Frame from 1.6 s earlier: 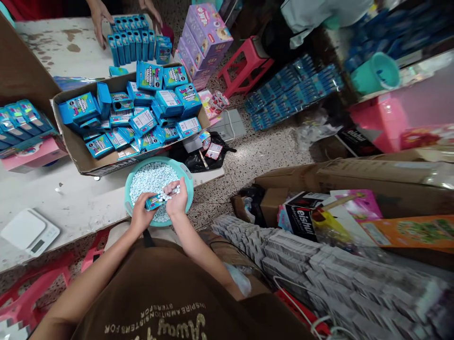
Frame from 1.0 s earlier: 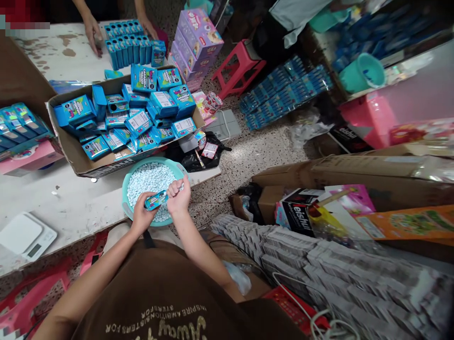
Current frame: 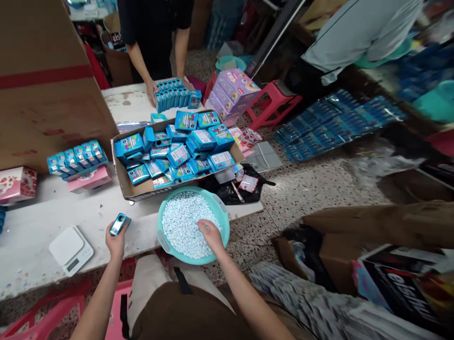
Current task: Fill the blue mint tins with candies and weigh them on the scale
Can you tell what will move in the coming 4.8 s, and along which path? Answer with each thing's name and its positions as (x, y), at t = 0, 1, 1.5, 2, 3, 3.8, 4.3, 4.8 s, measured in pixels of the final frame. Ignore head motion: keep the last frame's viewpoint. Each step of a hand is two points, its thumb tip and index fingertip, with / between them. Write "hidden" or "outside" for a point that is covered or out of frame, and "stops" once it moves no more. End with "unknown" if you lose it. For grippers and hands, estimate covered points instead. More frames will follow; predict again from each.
blue mint tin: (119, 225) (111, 205) stops
blue mint tin: hidden hidden hidden hidden (161, 233) (175, 229) (192, 232) (193, 230)
handful of pale blue candies: hidden hidden hidden hidden hidden (196, 217) (211, 224) (214, 226)
right hand: (199, 223)/(197, 224) (197, 221)/(200, 217) (205, 255)/(207, 252) (187, 234)/(187, 229) (192, 204)/(194, 201) (200, 204)/(196, 209) (223, 212)/(218, 216) (228, 211)/(219, 216)

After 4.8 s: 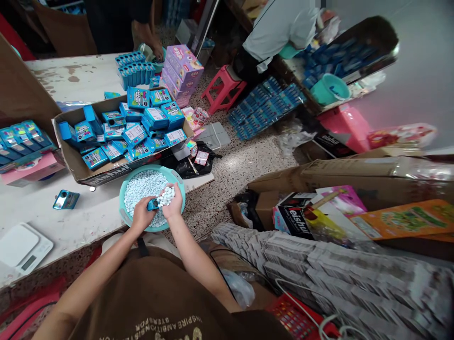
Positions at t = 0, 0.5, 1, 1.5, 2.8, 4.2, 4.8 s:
blue mint tin: (152, 204) (154, 199) (155, 198) (159, 197) (159, 196) (154, 199) (132, 210)
left hand: (155, 208)/(157, 198) (157, 204)/(158, 194) (159, 203)/(160, 192) (161, 200)/(164, 189) (161, 199)/(161, 190) (155, 204)/(154, 194) (135, 213)/(130, 205)
right hand: (176, 181)/(170, 188) (172, 177)/(168, 185) (172, 176)/(167, 182) (176, 175)/(171, 182) (175, 176)/(168, 186) (182, 180)/(170, 186) (142, 193)/(141, 193)

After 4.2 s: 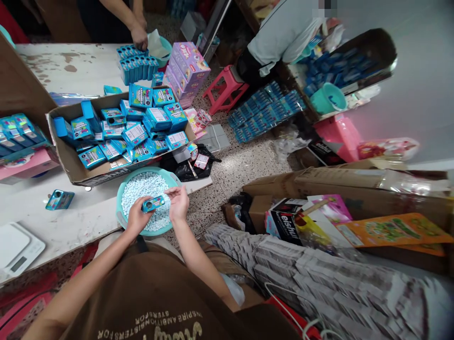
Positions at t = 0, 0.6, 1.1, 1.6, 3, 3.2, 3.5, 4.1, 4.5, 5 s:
blue mint tin: (153, 203) (129, 214) (137, 206) (150, 209) (153, 205) (154, 205) (154, 206) (154, 205) (153, 205) (144, 202)
left hand: (154, 208)/(153, 199) (133, 218)/(128, 209) (140, 211)/(136, 202) (148, 214)/(155, 202) (155, 209)/(159, 199) (155, 209)/(159, 199) (156, 210)/(159, 201) (157, 210)/(158, 199) (157, 209)/(157, 199) (150, 207)/(144, 198)
right hand: (183, 187)/(170, 192) (140, 195)/(139, 195) (157, 184)/(154, 193) (174, 187)/(166, 194) (173, 187)/(165, 197) (173, 187)/(163, 198) (171, 187)/(162, 195) (170, 184)/(158, 197) (170, 187)/(159, 206) (183, 183)/(174, 187)

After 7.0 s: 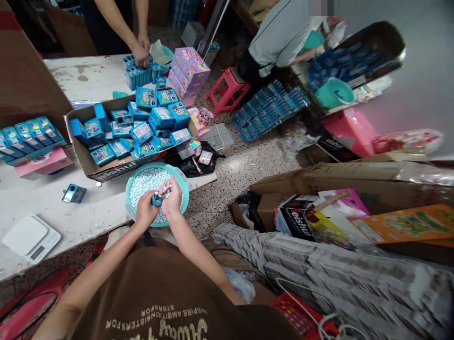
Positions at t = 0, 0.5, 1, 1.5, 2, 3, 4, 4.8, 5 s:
blue mint tin: (157, 199) (155, 195) (158, 194) (119, 202) (91, 203) (90, 207) (81, 196) stops
blue mint tin: hidden hidden hidden hidden hidden hidden (134, 128) (135, 193) (141, 196)
left hand: (158, 202)/(161, 193) (158, 199)/(155, 190) (164, 198)/(159, 188) (126, 204)/(114, 198) (93, 208)/(87, 204) (92, 209)/(93, 206) (146, 134)/(138, 127) (139, 197)/(133, 190) (143, 200)/(139, 192)
right hand: (173, 174)/(169, 188) (189, 173)/(185, 184) (181, 184)/(176, 188) (167, 198)/(166, 200) (162, 201)/(163, 203) (154, 199)/(154, 202) (153, 184)/(157, 181) unknown

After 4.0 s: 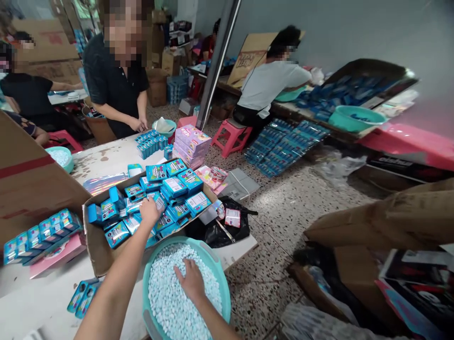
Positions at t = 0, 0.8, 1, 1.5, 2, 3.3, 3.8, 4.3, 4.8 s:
blue mint tin: (150, 202) (154, 302) (162, 306) (182, 313) (181, 306) (183, 302) (184, 304) stops
handful of pale blue candies: hidden hidden (193, 293) (195, 300) (191, 299) (192, 299) (190, 302) (193, 301) (189, 307)
left hand: (162, 206)/(153, 200) (159, 311)/(151, 295) (165, 314)/(159, 296) (182, 322)/(186, 300) (181, 315)/(184, 293) (187, 309)/(185, 289) (189, 312)/(188, 289) stops

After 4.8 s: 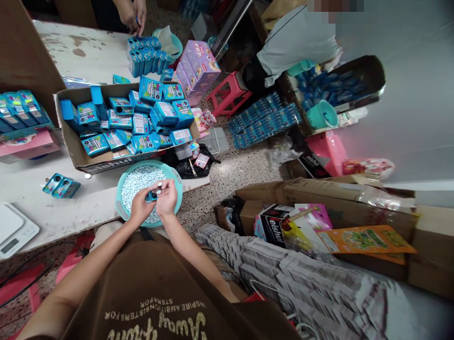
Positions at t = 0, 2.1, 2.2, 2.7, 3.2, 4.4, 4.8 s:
blue mint tin: (152, 195) (132, 191) (133, 192) (148, 199) (150, 199) (154, 195) (155, 194)
handful of pale blue candies: (159, 189) (152, 196) (157, 193) (161, 191) stops
left hand: (156, 199)/(156, 188) (136, 196)/(130, 186) (137, 197)/(132, 187) (148, 203)/(151, 192) (152, 204)/(154, 192) (157, 201)/(158, 188) (156, 200)/(157, 187)
right hand: (173, 179)/(165, 188) (153, 183)/(151, 188) (159, 182)/(157, 186) (169, 179)/(166, 184) (173, 179)/(166, 185) (172, 177)/(163, 185) (173, 176)/(162, 185)

